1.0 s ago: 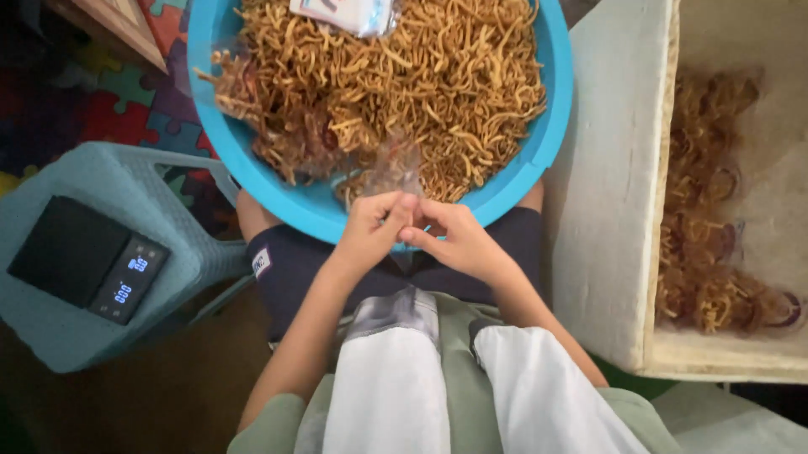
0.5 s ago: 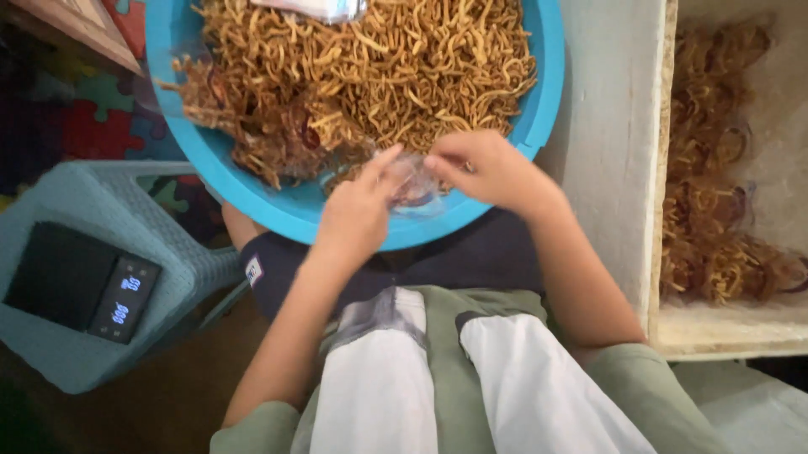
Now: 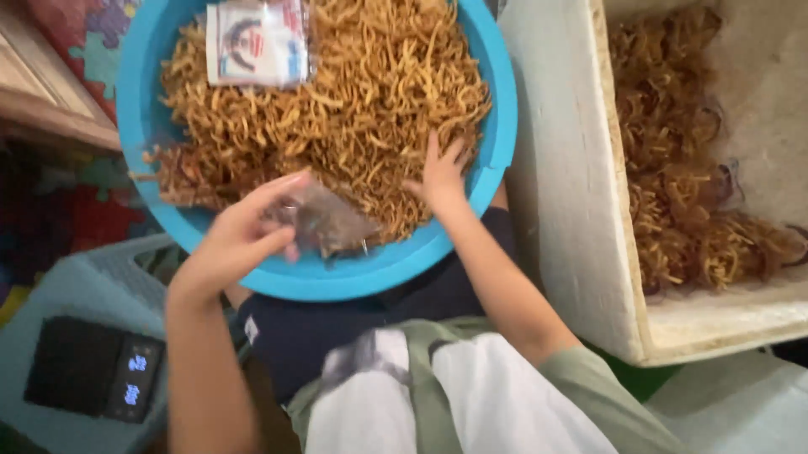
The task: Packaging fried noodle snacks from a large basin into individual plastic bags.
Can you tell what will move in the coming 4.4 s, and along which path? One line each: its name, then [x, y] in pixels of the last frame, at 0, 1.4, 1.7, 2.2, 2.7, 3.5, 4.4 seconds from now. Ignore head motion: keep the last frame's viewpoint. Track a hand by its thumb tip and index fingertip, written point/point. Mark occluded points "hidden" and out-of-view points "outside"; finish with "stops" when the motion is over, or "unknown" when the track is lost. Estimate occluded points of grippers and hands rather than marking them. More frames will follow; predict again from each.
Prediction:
clear plastic bag: [323, 218] [303, 226] [301, 229] [320, 218] [320, 221] [320, 224] [327, 224]
left hand: [286, 237]/[302, 175] [275, 262]/[260, 219] [275, 268]/[260, 227] [293, 255]/[280, 216] [296, 259]/[280, 220] [294, 262]/[283, 226] [302, 256]/[296, 222]
right hand: [407, 181]/[439, 129] [400, 237]/[385, 206] [413, 212]/[402, 195] [409, 216]/[425, 168] [406, 220]/[413, 179] [410, 218]/[421, 186] [406, 221]/[418, 189]

